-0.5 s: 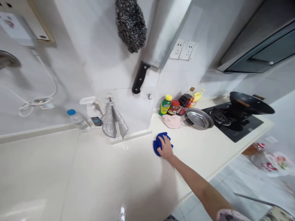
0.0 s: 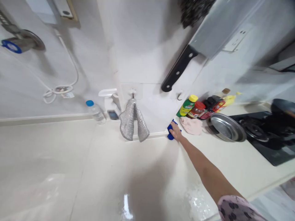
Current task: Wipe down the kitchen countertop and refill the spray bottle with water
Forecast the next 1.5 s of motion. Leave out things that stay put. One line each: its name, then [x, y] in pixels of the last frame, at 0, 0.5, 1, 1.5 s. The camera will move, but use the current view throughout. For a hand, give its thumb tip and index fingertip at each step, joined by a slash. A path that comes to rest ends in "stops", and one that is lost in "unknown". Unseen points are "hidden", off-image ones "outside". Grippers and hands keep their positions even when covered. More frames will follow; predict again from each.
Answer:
blue cleaning cloth: [172, 130] [175, 127] [173, 159] [129, 168]
right hand: [170, 129]/[168, 123] [169, 127]/[171, 120] [170, 160]/[172, 149] [124, 175]/[127, 156]

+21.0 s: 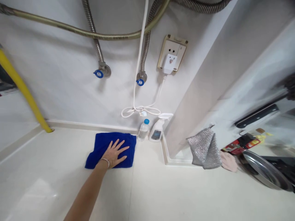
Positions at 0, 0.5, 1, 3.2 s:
blue cleaning cloth: [112, 150] [108, 159] [99, 212] [106, 162]
left hand: [125, 157]/[128, 147] [124, 165]/[127, 154] [120, 218]/[125, 196] [129, 154]/[120, 148]

